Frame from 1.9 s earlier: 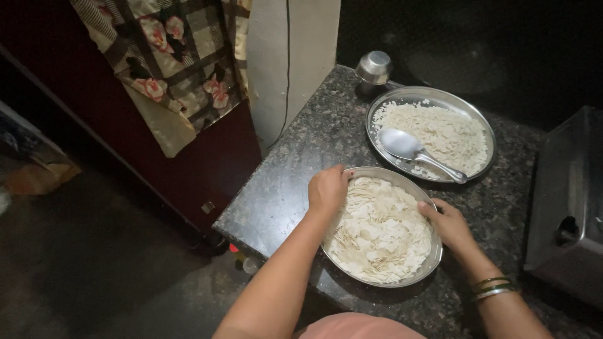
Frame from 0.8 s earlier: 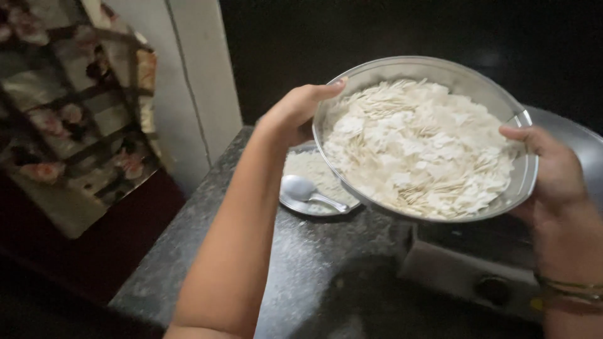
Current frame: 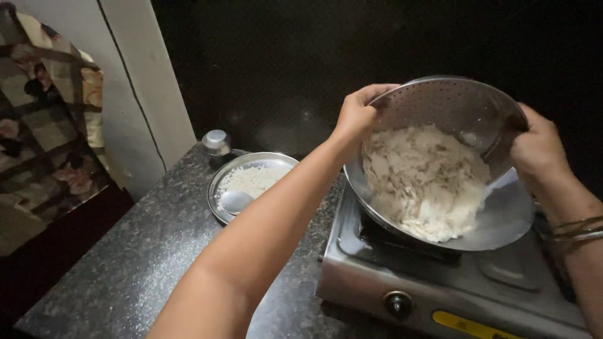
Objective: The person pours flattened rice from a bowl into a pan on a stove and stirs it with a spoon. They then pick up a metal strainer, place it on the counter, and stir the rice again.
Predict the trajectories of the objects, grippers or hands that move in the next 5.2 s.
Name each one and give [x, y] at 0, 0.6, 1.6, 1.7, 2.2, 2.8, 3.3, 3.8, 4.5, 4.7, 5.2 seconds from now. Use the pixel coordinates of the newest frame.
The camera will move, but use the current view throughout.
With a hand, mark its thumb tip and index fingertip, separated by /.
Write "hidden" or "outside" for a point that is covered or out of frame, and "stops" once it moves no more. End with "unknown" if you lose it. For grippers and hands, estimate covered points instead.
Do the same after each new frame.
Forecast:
round perforated metal strainer: [443, 141] [461, 119] [378, 68] [373, 72] [382, 82] [404, 99] [393, 110] [342, 126] [321, 216] [327, 233] [329, 253]
heap of large flattened rice flakes: [426, 184] [430, 200] [425, 192] [426, 193] [432, 192] [428, 197] [428, 197] [428, 197] hidden hidden hidden
left hand: [381, 109]/[399, 90] [386, 105]/[413, 77] [327, 114]/[321, 105] [327, 115]/[317, 107] [332, 132]/[322, 114] [361, 129]/[344, 121] [338, 129]/[326, 115] [274, 122]/[286, 124] [263, 194]/[268, 204] [270, 208]/[276, 215] [276, 229]/[283, 229]
right hand: [499, 133]/[489, 118] [517, 120]/[532, 98] [444, 206]/[436, 186] [440, 205]/[429, 169] [453, 198]/[451, 180] [496, 134]/[501, 110] [431, 143]/[446, 107] [363, 168]/[374, 133] [307, 261]/[321, 219] [306, 270]/[326, 231] [306, 280]/[326, 244]

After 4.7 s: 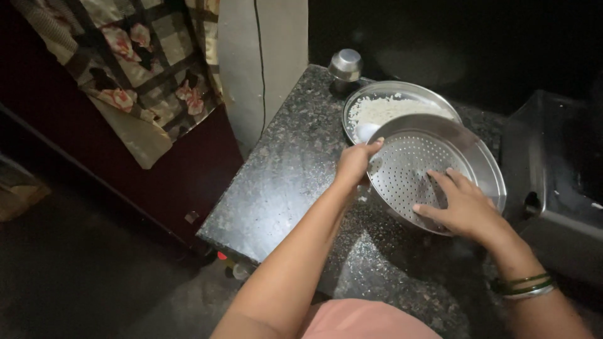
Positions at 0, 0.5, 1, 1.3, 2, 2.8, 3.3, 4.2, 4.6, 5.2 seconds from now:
round perforated metal strainer: [434, 173] [424, 193] [423, 212] [422, 220] [403, 218] stops
left hand: [380, 142]/[382, 151] [375, 166]/[378, 166] [375, 183]/[375, 179] [367, 186]/[367, 182] [377, 152]/[375, 130] [378, 153]/[381, 153] [380, 157]/[383, 156] [375, 152]/[374, 143] [370, 147]/[372, 139] [371, 149]/[372, 138]
right hand: [415, 211]/[433, 171] [405, 219]/[423, 184] [406, 225]/[425, 189] [408, 226]/[424, 193] [407, 225]/[423, 195] [403, 202]/[417, 174] [395, 190]/[409, 154] [391, 187]/[401, 158] [388, 186]/[399, 158] [375, 172]/[387, 147]

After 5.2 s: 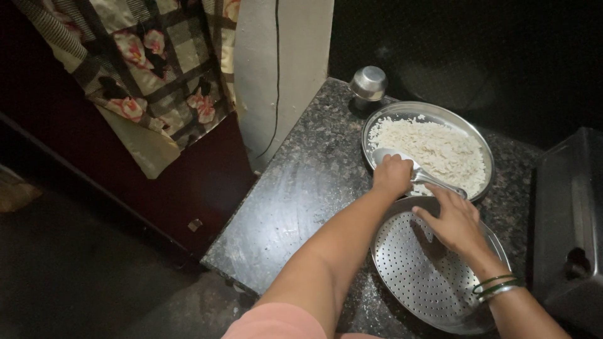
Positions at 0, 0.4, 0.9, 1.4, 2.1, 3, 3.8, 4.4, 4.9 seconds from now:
metal serving spoon: [417, 173] [417, 173] [415, 173] [418, 170] [425, 162] [465, 111] outside outside outside
left hand: [407, 184]/[408, 174] [403, 176]/[389, 150] [398, 179]/[398, 166] [401, 180]/[400, 163] [406, 157]/[400, 141] [494, 157]/[481, 169] outside outside outside
right hand: [415, 213]/[428, 186] [412, 187]/[410, 176] [432, 190]/[430, 176] [429, 190]/[433, 174] [455, 176]/[447, 186] [480, 153]/[462, 163] outside outside outside

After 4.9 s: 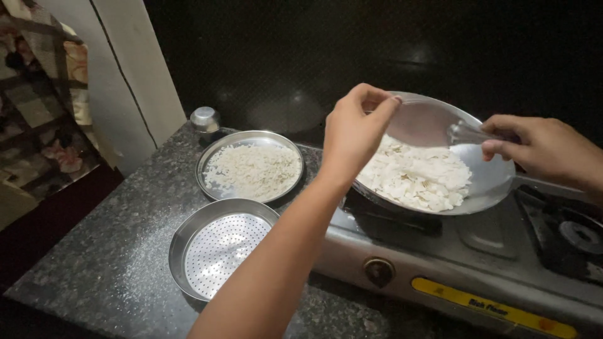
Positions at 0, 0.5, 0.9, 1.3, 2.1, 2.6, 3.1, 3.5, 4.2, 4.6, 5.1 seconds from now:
metal serving spoon: [445, 129] [453, 156] [442, 158] [465, 122] [476, 151] [475, 159] [446, 160] [467, 138] [452, 185] [444, 165] [452, 172]
heap of large flattened rice flakes: [415, 176] [415, 176] [419, 176] [421, 167] [422, 170] [423, 170] [416, 171] [417, 166] [411, 165] [407, 174] [398, 176]
left hand: [396, 100]/[388, 103] [385, 104]/[379, 109] [385, 111]/[382, 114] [384, 113]/[381, 116] [384, 116]/[382, 119] [382, 120]/[380, 121] [380, 126]/[378, 127] [379, 126]/[380, 126] [381, 131]/[380, 134] [374, 130]/[376, 131] [369, 130]/[371, 131]
right hand: [485, 146]/[484, 141] [503, 152]/[495, 147] [490, 158]/[485, 154] [500, 136]/[502, 129] [513, 151]/[511, 144] [513, 159]/[511, 148] [480, 157]/[483, 170] [509, 141]/[508, 132] [483, 185]/[486, 185] [484, 170]/[485, 184] [498, 179]/[503, 188]

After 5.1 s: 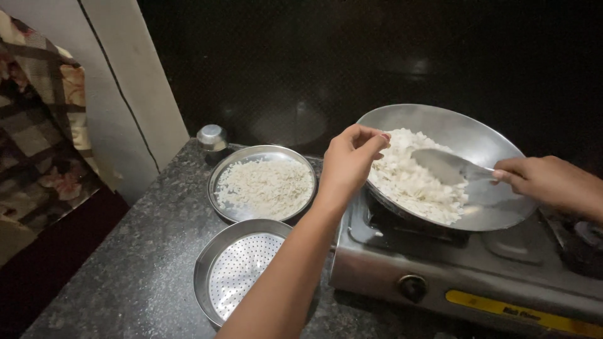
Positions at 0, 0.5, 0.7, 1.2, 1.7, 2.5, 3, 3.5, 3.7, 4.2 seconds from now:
metal serving spoon: [457, 169] [491, 133] [449, 134] [436, 153] [466, 123] [434, 175] [458, 136] [503, 140] [486, 174] [439, 159]
heap of large flattened rice flakes: [415, 180] [420, 175] [423, 175] [442, 183] [444, 178] [434, 181] [433, 175] [434, 170] [431, 169] [429, 172]
right hand: [504, 174]/[507, 182] [528, 140]/[527, 131] [492, 142]/[484, 131] [474, 134]/[458, 134] [495, 138]/[490, 116] [462, 168]/[467, 166] [489, 136]/[498, 149] [534, 137]/[526, 130] [514, 170]/[509, 162] [470, 161]/[469, 171]

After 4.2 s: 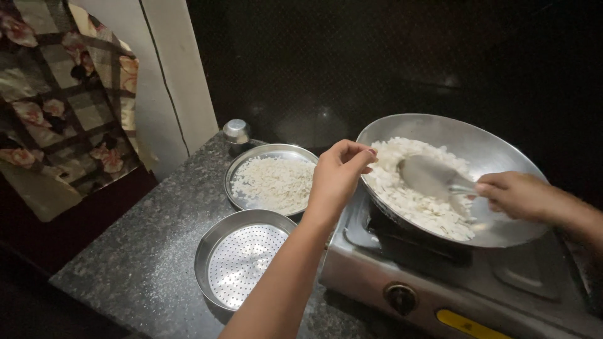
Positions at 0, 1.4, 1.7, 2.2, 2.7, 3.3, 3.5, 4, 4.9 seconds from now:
metal serving spoon: [449, 182] [446, 145] [411, 163] [480, 151] [485, 187] [443, 186] [471, 168] [432, 198] [458, 174]
heap of large flattened rice flakes: [419, 190] [422, 192] [425, 198] [425, 197] [432, 200] [425, 197] [429, 192] [425, 183] [441, 180]
right hand: [481, 188]/[480, 198] [493, 152]/[480, 140] [446, 152]/[437, 148] [529, 144]/[514, 143] [516, 183]/[508, 177] [471, 186]/[475, 196] [501, 171]/[506, 187] [464, 199]/[468, 213] [512, 183]/[505, 175]

